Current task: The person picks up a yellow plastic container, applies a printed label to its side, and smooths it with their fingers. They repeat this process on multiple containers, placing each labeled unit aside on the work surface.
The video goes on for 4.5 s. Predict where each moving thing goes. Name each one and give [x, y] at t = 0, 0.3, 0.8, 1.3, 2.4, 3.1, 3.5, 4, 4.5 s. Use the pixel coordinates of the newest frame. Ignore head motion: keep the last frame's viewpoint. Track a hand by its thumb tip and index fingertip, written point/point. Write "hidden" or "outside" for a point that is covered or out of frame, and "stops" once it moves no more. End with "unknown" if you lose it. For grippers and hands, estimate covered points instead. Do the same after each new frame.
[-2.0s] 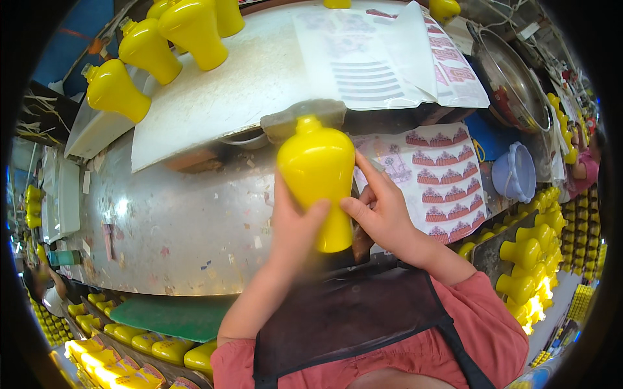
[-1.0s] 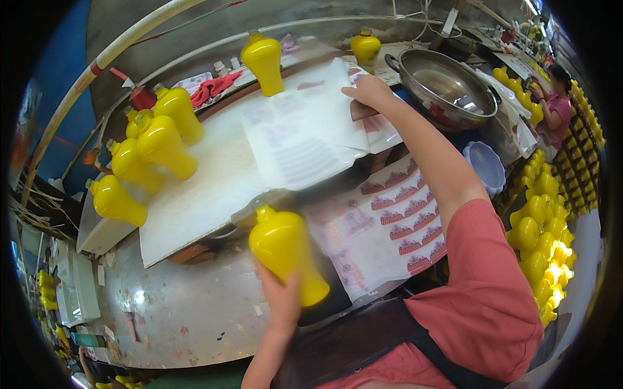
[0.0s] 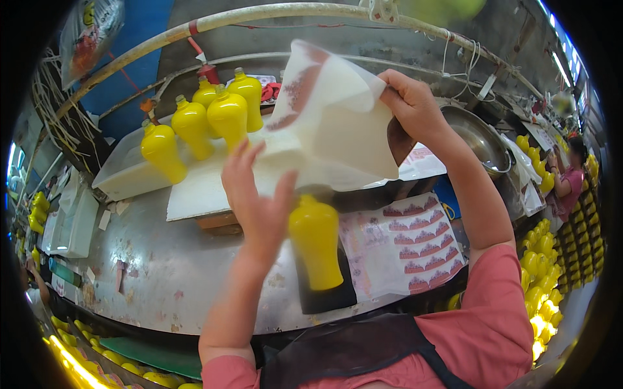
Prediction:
white backing paper sheet: [336, 122] [349, 128] [409, 131] [479, 116] [542, 178] hidden hidden hidden hidden
red patterned label strip: [301, 89] [301, 103] [250, 109] [232, 143] [317, 212] [356, 273] [336, 280] [370, 260] [501, 190]
brown flat scraper: [400, 142] [428, 161] [453, 158] [534, 130] [435, 200] [402, 297] [396, 302] [432, 268] [520, 220]
left hand: [293, 175]/[259, 146] [302, 103]/[291, 100] [240, 105]/[255, 102] [234, 141]/[244, 140] [329, 218]/[335, 207] [337, 297]/[347, 283] [304, 293]/[300, 287] [313, 279]/[311, 267] [310, 271]/[285, 241]
right hand: [379, 90]/[373, 87] [404, 96]/[394, 91] [452, 97]/[443, 97] [548, 104]/[544, 107] [424, 162]/[408, 161] [359, 265]/[357, 266] [373, 259]/[372, 262] [419, 229]/[420, 226] [530, 191]/[533, 191]

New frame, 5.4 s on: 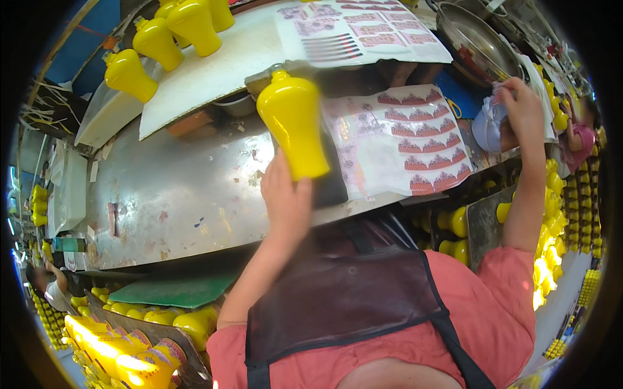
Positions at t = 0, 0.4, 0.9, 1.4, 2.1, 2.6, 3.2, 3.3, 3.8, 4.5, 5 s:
red patterned label strip: [494, 102] [374, 156] [336, 173] [345, 181] [319, 168] [312, 169] stops
brown flat scraper: [508, 135] [447, 178] [416, 193] [412, 214] [380, 195] [361, 200] [348, 205] [348, 205] [361, 200] [350, 204] [351, 203]
left hand: [306, 179]/[282, 150] [312, 177]/[279, 141] [297, 201]/[288, 199] [321, 216]/[322, 194] [301, 160]/[285, 170] [292, 164]/[280, 152] [298, 167]/[279, 149] [294, 167]/[278, 150] [288, 171]/[280, 148] [297, 162]/[278, 147] [310, 171]/[277, 148]
right hand: [504, 87]/[505, 84] [409, 125]/[406, 123] [370, 129]/[371, 124] [365, 153]/[363, 151] [359, 150]/[359, 151] [333, 163]/[336, 139] [314, 164]/[324, 130] [314, 163]/[324, 129] [335, 159]/[327, 134] [322, 161]/[325, 130] [323, 164]/[323, 131]

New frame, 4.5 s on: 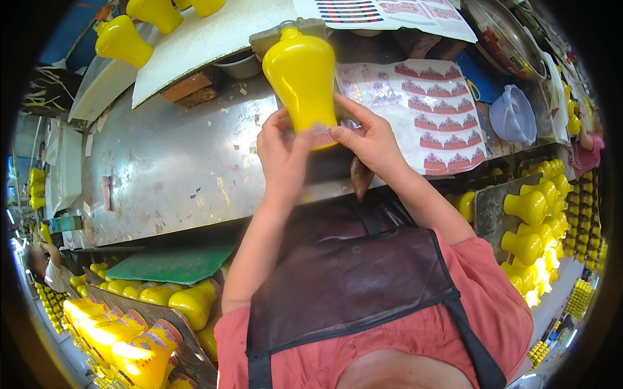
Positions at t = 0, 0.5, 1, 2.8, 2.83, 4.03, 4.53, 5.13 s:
brown flat scraper: [360, 178] [362, 178] [373, 144] [344, 209] [344, 209] [341, 122] [353, 205] [356, 204]
left hand: [305, 129]/[283, 111] [318, 140]/[282, 113] [319, 141]/[277, 110] [308, 127]/[279, 108] [306, 126]/[279, 107] [323, 170]/[297, 134] stops
right hand: [332, 129]/[337, 96] [333, 133]/[334, 97] [363, 96]/[353, 101] [342, 176]/[344, 123] [342, 176]/[344, 123] [348, 124]/[348, 103] [346, 160]/[342, 123] [342, 157]/[341, 120]

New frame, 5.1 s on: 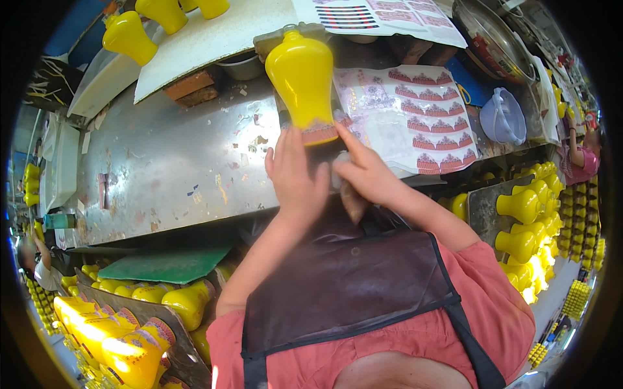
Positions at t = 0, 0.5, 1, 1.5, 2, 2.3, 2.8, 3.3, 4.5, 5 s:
red patterned label strip: [318, 133] [308, 137] [317, 135] [317, 134] [316, 133] [317, 128] [320, 123] [317, 131] [317, 138] [307, 139]
brown flat scraper: [352, 201] [351, 160] [348, 114] [347, 203] [338, 177] [340, 176] [341, 174] [350, 175] [359, 186] [347, 171]
left hand: [322, 165]/[294, 128] [321, 168]/[293, 130] [323, 171]/[294, 132] [323, 168]/[292, 132] [318, 167]/[292, 130] [318, 160]/[289, 127] [317, 139]/[302, 116] [309, 139]/[285, 96] [310, 151]/[283, 102] [293, 134]/[281, 100]
right hand: [339, 155]/[338, 120] [312, 128]/[301, 115] [355, 113]/[353, 96] [335, 161]/[338, 114] [317, 145]/[336, 97] [319, 143]/[335, 94] [319, 137]/[329, 94] [327, 139]/[334, 95] [340, 139]/[334, 110] [314, 127]/[325, 123]

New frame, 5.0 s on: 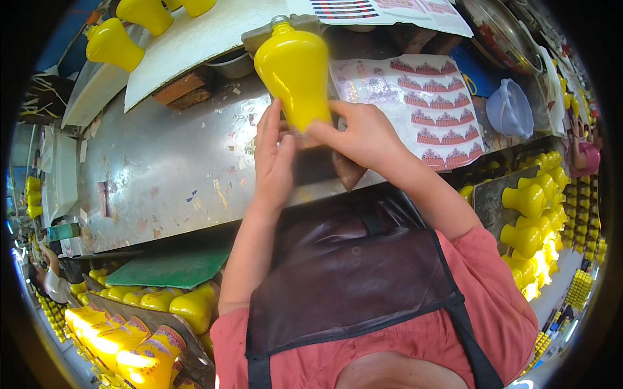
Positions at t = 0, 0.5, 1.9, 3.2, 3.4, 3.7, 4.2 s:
brown flat scraper: [349, 172] [352, 171] [356, 175] [353, 175] [352, 174] [340, 113] hidden
left hand: [290, 135]/[276, 99] [299, 131]/[274, 97] [297, 130]/[274, 99] [298, 127]/[274, 97] [299, 128]/[274, 97] [314, 143]/[279, 99] [317, 140]/[277, 103]
right hand: [312, 128]/[324, 121] [317, 130]/[321, 109] [320, 131]/[320, 103] [321, 131]/[323, 108] [324, 125]/[325, 108] [345, 114]/[338, 95] [326, 128]/[313, 115]

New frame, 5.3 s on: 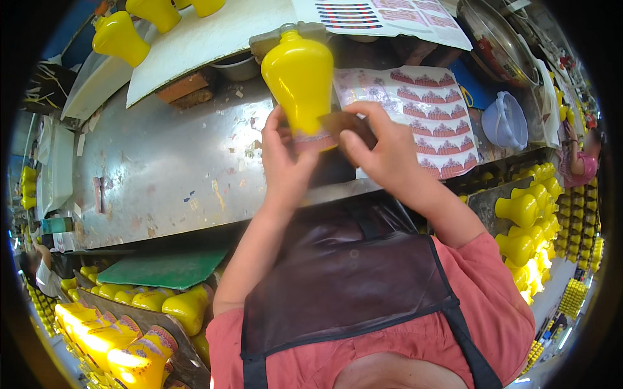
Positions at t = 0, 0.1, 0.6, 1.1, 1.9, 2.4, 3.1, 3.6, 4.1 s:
brown flat scraper: [344, 128] [332, 144] [339, 153] [353, 166] [346, 177] [354, 132] [339, 134] [325, 136] [325, 156]
left hand: [313, 148]/[282, 107] [312, 148]/[282, 107] [305, 146]/[288, 96] [314, 129]/[276, 100] [308, 132]/[279, 101] [316, 140]/[281, 99] [322, 145]/[281, 100] [316, 141]/[293, 96] [302, 140]/[292, 91]
right hand: [345, 136]/[347, 111] [341, 145]/[341, 120] [342, 146]/[339, 127] [340, 121]/[328, 114] [323, 136]/[318, 113] [343, 114]/[335, 107] [308, 147]/[299, 140] [335, 134]/[339, 115] [337, 150]/[337, 131]

